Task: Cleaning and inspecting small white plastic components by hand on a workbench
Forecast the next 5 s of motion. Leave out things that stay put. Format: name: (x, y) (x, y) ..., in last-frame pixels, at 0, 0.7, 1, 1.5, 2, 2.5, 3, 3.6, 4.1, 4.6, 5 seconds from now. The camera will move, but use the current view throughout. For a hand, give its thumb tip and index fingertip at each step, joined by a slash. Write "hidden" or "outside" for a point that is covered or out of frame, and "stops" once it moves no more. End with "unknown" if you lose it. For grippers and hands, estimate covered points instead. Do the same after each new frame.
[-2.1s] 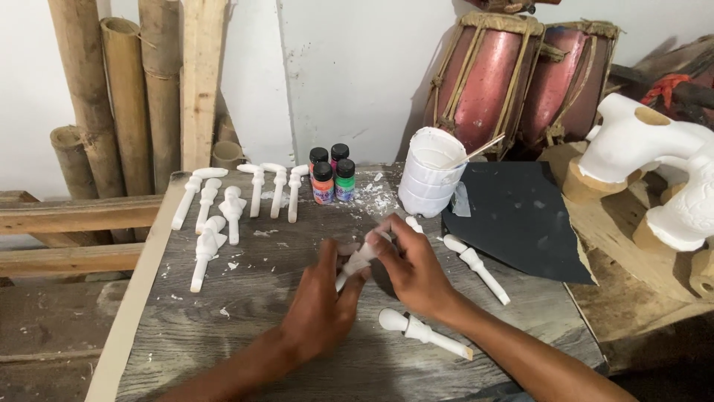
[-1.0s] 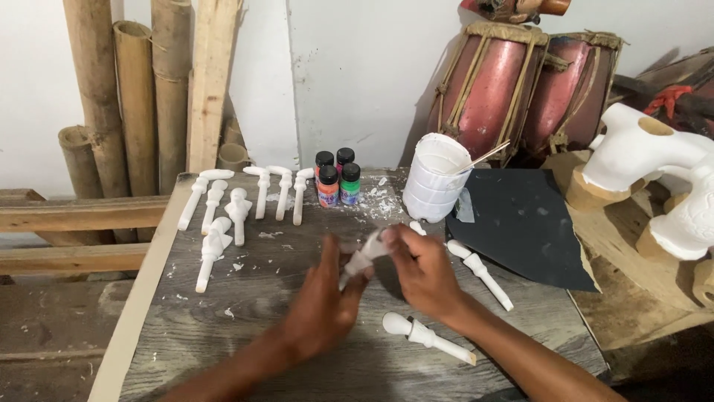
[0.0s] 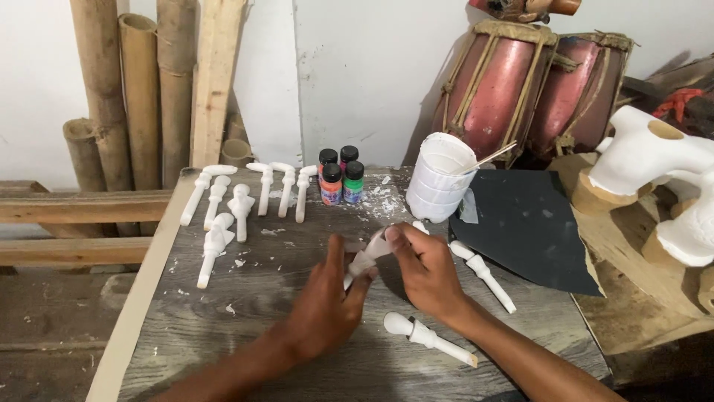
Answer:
white carved puppet arm piece: (364, 259) (361, 259) (358, 259) (359, 260) (361, 260) (362, 260) (357, 258) (355, 247) (365, 244) (361, 282) (364, 282)
small folded sandpaper piece: hidden hidden hidden hidden hidden hidden hidden (418, 225) (399, 240) (387, 252) (399, 247)
left hand: (376, 274)/(363, 263) (372, 271)/(364, 257) (371, 270)/(364, 256) (370, 271)/(361, 259) (374, 270)/(364, 258) (374, 270)/(360, 258) (370, 268)/(362, 255) (367, 249)/(358, 248) (363, 249)/(378, 246) (359, 245)/(370, 278) (359, 247)/(373, 279)
right hand: (391, 234)/(390, 259) (377, 247)/(367, 248) (375, 244)/(363, 246) (373, 246)/(365, 249) (381, 240)/(373, 252) (386, 234)/(383, 256) (379, 239)/(365, 244) (405, 220)/(389, 226) (379, 246)/(375, 229) (368, 260)/(361, 244) (377, 250)/(372, 242)

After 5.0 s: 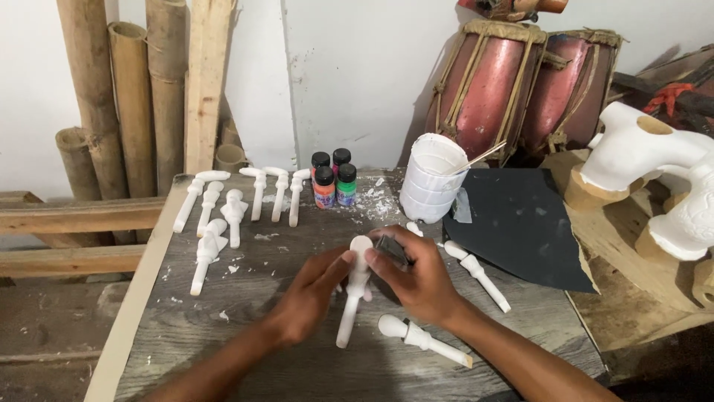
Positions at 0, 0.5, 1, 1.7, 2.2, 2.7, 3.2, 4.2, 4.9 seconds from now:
white carved puppet arm piece: (356, 285) (352, 255) stops
small folded sandpaper piece: (389, 249) (401, 227) (375, 239) (373, 238) (372, 248) (379, 241) (370, 251) stops
left hand: (350, 250)/(365, 282) (354, 251)/(359, 269) (362, 256)/(363, 253) (367, 266)/(358, 250) (366, 268)/(356, 255) (365, 270)/(355, 256) (367, 271)/(357, 251) (365, 266)/(356, 260) (362, 266)/(345, 270)
right hand: (367, 253)/(363, 245) (397, 230)/(383, 241) (368, 250)/(366, 237) (376, 248)/(372, 240) (372, 248)/(368, 247) (384, 243)/(378, 240) (372, 254)/(371, 249) stops

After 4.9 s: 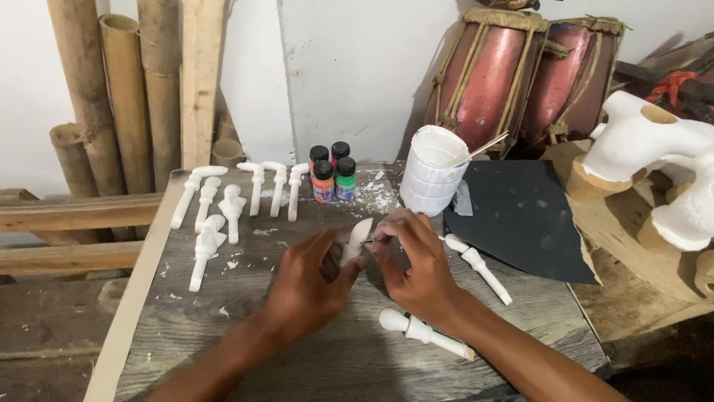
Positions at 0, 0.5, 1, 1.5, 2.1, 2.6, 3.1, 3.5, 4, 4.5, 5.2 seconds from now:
left hand: (363, 260)/(345, 264) (359, 259)/(343, 265) (361, 259)/(339, 267) (361, 256)/(361, 257) (359, 253)/(364, 253) (361, 256)/(358, 260) (362, 257)/(362, 243) (364, 258)/(364, 247) (366, 262)/(349, 266) (365, 266)/(346, 267) (367, 260)/(363, 250)

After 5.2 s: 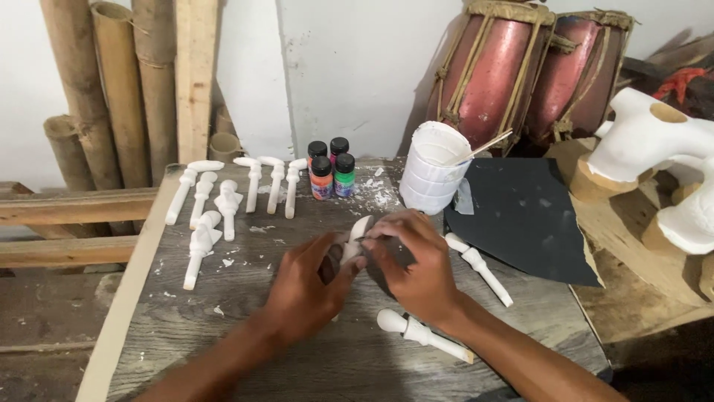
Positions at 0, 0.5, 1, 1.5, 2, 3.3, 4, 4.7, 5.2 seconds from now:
white carved puppet arm piece: (351, 249) (352, 246) (352, 247) (351, 244) (351, 243) (336, 231) (351, 238) stops
small folded sandpaper piece: (366, 238) (373, 233) (364, 243) (366, 239) (365, 240) (390, 216) (372, 231) (366, 232) (362, 243)
left hand: (361, 260)/(358, 249) (359, 258)/(355, 254) (357, 257)/(346, 263) (355, 253)/(353, 260) (355, 252)/(357, 244) (348, 242)/(341, 222) (353, 260)/(346, 234) (348, 253)/(347, 230) (350, 253)/(347, 241)
right hand: (367, 241)/(369, 239) (373, 235)/(373, 233) (369, 245)/(368, 240) (367, 244)/(367, 242) (364, 243)/(365, 239) (372, 230)/(387, 206) (377, 238)/(372, 234) (371, 239)/(365, 235) (367, 245)/(366, 242)

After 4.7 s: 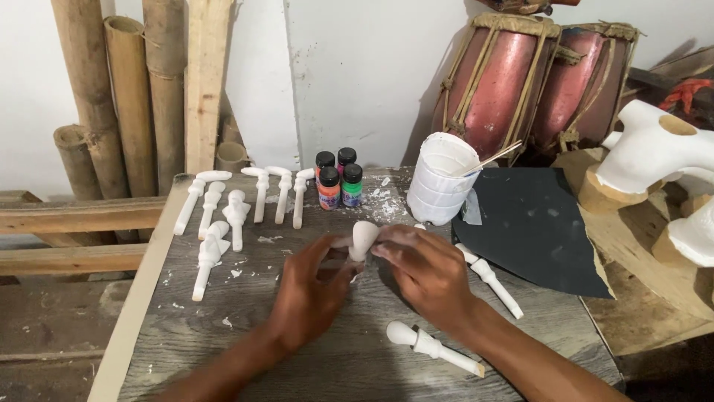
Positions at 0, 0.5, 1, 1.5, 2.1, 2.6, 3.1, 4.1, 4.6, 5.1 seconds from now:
small folded sandpaper piece: (378, 246) (374, 256) (373, 249) (376, 246) (367, 254) (362, 271) (354, 285) (370, 262) (372, 253) (368, 261)
left hand: (360, 266)/(359, 242) (362, 266)/(359, 254) (357, 268)/(347, 262) (358, 267)/(348, 261) (359, 267)/(345, 260) (360, 271)/(345, 260) (356, 274)/(345, 262) (363, 273)/(344, 259) (357, 269)/(348, 259) (355, 269)/(352, 256)
right hand: (383, 252)/(378, 248) (379, 258)/(378, 256) (370, 263)/(369, 256) (387, 256)/(375, 255) (372, 260)/(370, 256) (373, 264)/(366, 261) (363, 274)/(367, 271) (367, 271)/(373, 265) (384, 255)/(375, 252) (378, 263)/(367, 265)

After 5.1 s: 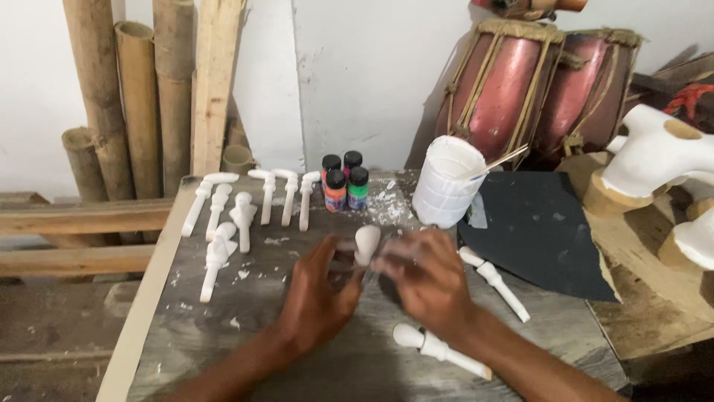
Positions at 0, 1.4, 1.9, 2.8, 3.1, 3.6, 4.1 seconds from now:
small folded sandpaper piece: (376, 261) (380, 258) (374, 268) (377, 256) (369, 275) (375, 261) (375, 255)
left hand: (363, 269)/(360, 256) (369, 270)/(370, 246) stops
right hand: (386, 263)/(375, 265) (393, 254)/(381, 248) (388, 257)/(378, 254) (390, 254)/(381, 250) (374, 270)/(378, 271) (382, 262)/(384, 257) (392, 254)/(384, 251)

